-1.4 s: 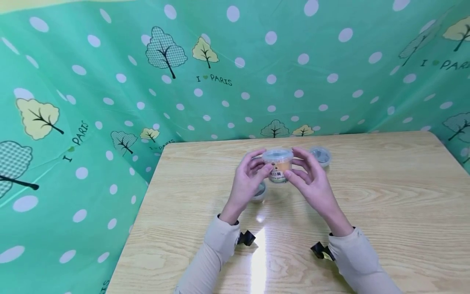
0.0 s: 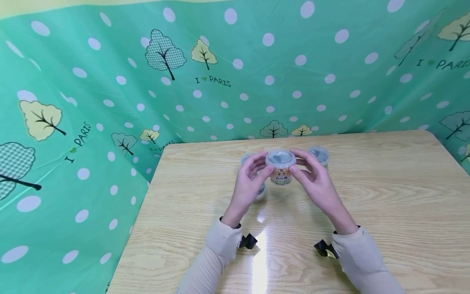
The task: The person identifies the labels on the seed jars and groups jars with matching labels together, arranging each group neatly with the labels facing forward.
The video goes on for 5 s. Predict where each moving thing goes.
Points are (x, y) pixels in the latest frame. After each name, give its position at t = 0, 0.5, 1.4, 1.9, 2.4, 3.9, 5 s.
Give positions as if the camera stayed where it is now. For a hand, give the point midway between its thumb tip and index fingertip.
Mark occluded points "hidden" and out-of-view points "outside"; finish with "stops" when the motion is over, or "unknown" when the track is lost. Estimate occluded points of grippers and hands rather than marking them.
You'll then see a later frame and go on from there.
seed jar with orange label: (281, 167) (285, 171) (286, 175) (290, 177) (291, 182) (286, 189) (287, 187)
left hand: (267, 161) (273, 168) (276, 175) (280, 176) (281, 180) (280, 188) (287, 175)
right hand: (290, 160) (293, 166) (294, 173) (297, 174) (297, 178) (290, 189) (308, 172)

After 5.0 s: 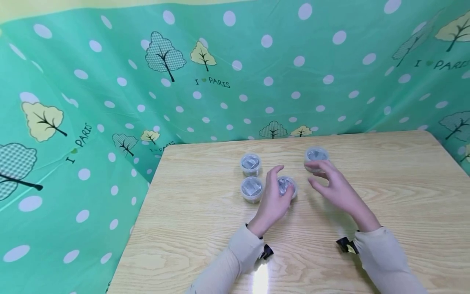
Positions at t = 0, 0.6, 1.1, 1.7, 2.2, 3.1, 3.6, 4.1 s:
seed jar with teal label: (316, 159) (316, 159) (316, 159) (316, 158) (317, 158) (317, 154) (312, 155) (305, 160)
left hand: (285, 175) (300, 170) (306, 163) (312, 163) (314, 164) (312, 156) (308, 154) (299, 157)
right hand: (306, 173) (322, 165) (326, 156) (327, 151) (325, 152) (324, 150) (322, 152) (318, 156)

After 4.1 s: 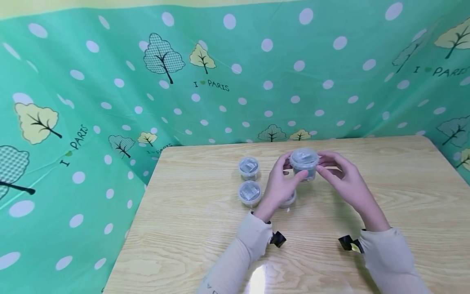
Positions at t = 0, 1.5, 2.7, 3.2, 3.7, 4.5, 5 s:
seed jar with teal label: (304, 164) (291, 178) (284, 179) stops
left hand: (299, 161) (283, 173) (275, 176) stops
right hand: (318, 161) (298, 173) (291, 171) (288, 172) (287, 172) (289, 172) (290, 172)

